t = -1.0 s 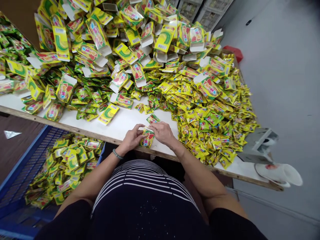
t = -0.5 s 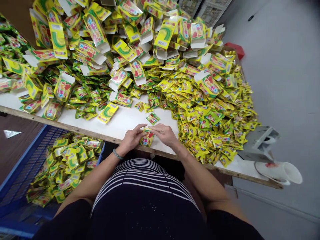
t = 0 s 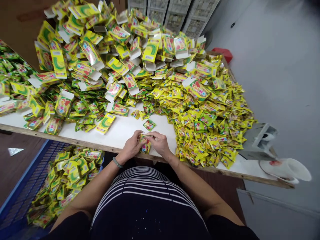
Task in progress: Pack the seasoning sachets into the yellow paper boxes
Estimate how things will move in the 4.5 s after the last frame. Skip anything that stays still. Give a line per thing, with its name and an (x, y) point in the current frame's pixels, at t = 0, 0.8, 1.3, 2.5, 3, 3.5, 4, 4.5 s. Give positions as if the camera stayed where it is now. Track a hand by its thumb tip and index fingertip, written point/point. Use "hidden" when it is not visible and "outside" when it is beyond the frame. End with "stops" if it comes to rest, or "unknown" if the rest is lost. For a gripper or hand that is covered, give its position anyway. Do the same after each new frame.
yellow paper box: (145, 143) (134, 136) hidden hidden hidden hidden hidden hidden
bunch of green and yellow sachets: (150, 125) (150, 125) (149, 124) (147, 125) (144, 128) (143, 129) (142, 135) (146, 129)
left hand: (146, 140)/(144, 132) (135, 135)/(132, 132) (94, 139)/(92, 138) (143, 127)/(139, 125) (143, 126)/(139, 127) (141, 126)/(137, 129) (143, 133)/(137, 132) (121, 122)/(114, 118)
right hand: (146, 134)/(145, 134) (141, 134)/(138, 127) (148, 120)/(150, 119) (147, 122)/(147, 122) (142, 127)/(143, 124) (144, 125)/(143, 124) (142, 130)/(142, 130) (142, 129)/(143, 128)

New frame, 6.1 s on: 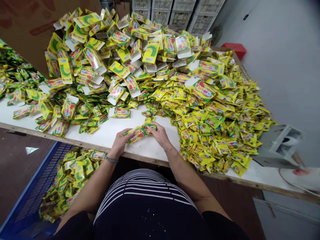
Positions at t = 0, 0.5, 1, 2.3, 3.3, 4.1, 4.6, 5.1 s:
yellow paper box: (135, 135) (141, 138) (143, 139) (141, 132) (140, 129) (139, 129) (124, 137) hidden
left hand: (136, 132)/(136, 130) (147, 136)/(144, 131) (147, 136)/(145, 133) (145, 125)/(143, 121) (142, 122)/(140, 118) (141, 121)/(140, 120) (128, 130)/(127, 126) (129, 120)/(130, 117)
right hand: (148, 126)/(148, 125) (148, 127)/(146, 125) (150, 129)/(146, 129) (148, 120)/(148, 111) (146, 122)/(144, 122) (146, 124)/(142, 120) (145, 123)/(141, 121) (152, 116)/(148, 117)

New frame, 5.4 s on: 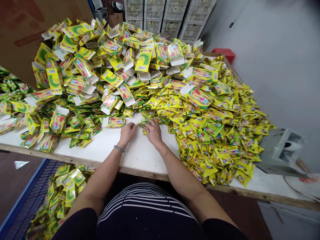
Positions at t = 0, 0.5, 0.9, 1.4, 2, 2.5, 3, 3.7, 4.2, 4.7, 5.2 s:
yellow paper box: (115, 122) (115, 122) (115, 122) (115, 122) (115, 122) (115, 122) (116, 123) (139, 136) (139, 137) stops
bunch of green and yellow sachets: (144, 124) (137, 128) (139, 131) (139, 132) (139, 135) (139, 134) (141, 134) (149, 128) hidden hidden hidden
yellow seasoning sachet: hidden hidden hidden hidden hidden hidden hidden hidden (160, 122) (149, 128) (146, 130)
left hand: (138, 123)/(137, 128) (140, 127)/(135, 130) (141, 129)/(139, 130) (133, 126)/(131, 129) (140, 127)/(135, 132) (141, 132)/(136, 132) (117, 122)/(114, 129) (141, 133)/(139, 134) (140, 133)/(140, 134) (143, 136)/(142, 136) (143, 138)/(142, 135)
right hand: (146, 126)/(142, 124) (139, 128)/(140, 126) (141, 130)/(140, 128) (143, 129)/(149, 132) (142, 129)/(144, 132) (136, 134)/(138, 132) (138, 133)/(140, 132) (147, 127)/(147, 125) (154, 121)/(155, 119) (144, 128)/(147, 126) (145, 129)/(147, 130)

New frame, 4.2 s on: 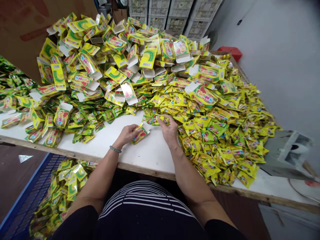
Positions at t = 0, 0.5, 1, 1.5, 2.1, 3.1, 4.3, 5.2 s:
yellow paper box: (141, 134) (141, 136) (140, 136) (140, 137) (136, 134) (138, 137) (103, 151) hidden
yellow seasoning sachet: (163, 120) (152, 125) (148, 127) hidden hidden hidden hidden hidden
left hand: (143, 130)/(142, 131) (145, 133)/(144, 134) (145, 136)/(144, 132) (145, 134)/(145, 129) (139, 126)/(138, 122) (140, 129)/(140, 125) (111, 142)/(113, 142) (149, 122)/(144, 116)
right hand: (157, 118)/(157, 117) (147, 126)/(149, 123) (147, 127)/(149, 127) (145, 125)/(141, 129) (140, 128)/(138, 128) (144, 129)/(142, 126) (140, 121)/(140, 112) (154, 130)/(157, 127)

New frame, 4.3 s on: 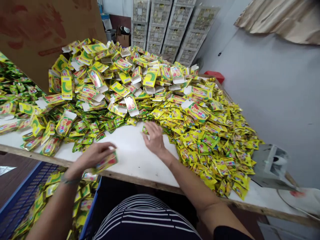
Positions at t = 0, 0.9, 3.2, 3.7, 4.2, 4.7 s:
yellow paper box: (131, 105) (131, 105) hidden (139, 139) (133, 146) (145, 150)
bunch of yellow sachets: hidden (156, 144) (150, 143) (156, 141) (155, 142) (153, 143)
left hand: (114, 152)/(115, 151) (149, 133)/(145, 128) unknown
right hand: (142, 132)/(142, 123) (154, 141)/(156, 138) (148, 141)/(149, 142) (153, 140)/(154, 139) unknown

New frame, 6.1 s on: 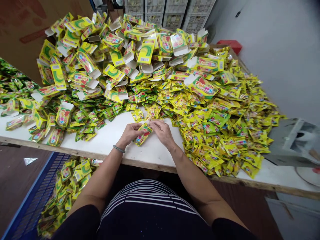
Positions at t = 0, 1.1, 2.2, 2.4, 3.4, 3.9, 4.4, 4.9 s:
yellow paper box: (143, 135) (139, 132) (134, 134) (95, 165) hidden hidden hidden hidden
yellow paper box: hidden hidden hidden hidden (118, 93) (118, 93) (115, 94) (125, 122)
left hand: (148, 132)/(147, 128) (140, 124)/(138, 121) (134, 123)/(132, 123) (108, 155)/(108, 151) unknown
right hand: (148, 125)/(146, 127) (145, 128)/(143, 122) (140, 133)/(135, 126) (140, 125)/(136, 124) (141, 120)/(144, 120) (140, 120)/(142, 121) (139, 121)/(144, 125) (140, 125)/(141, 124)

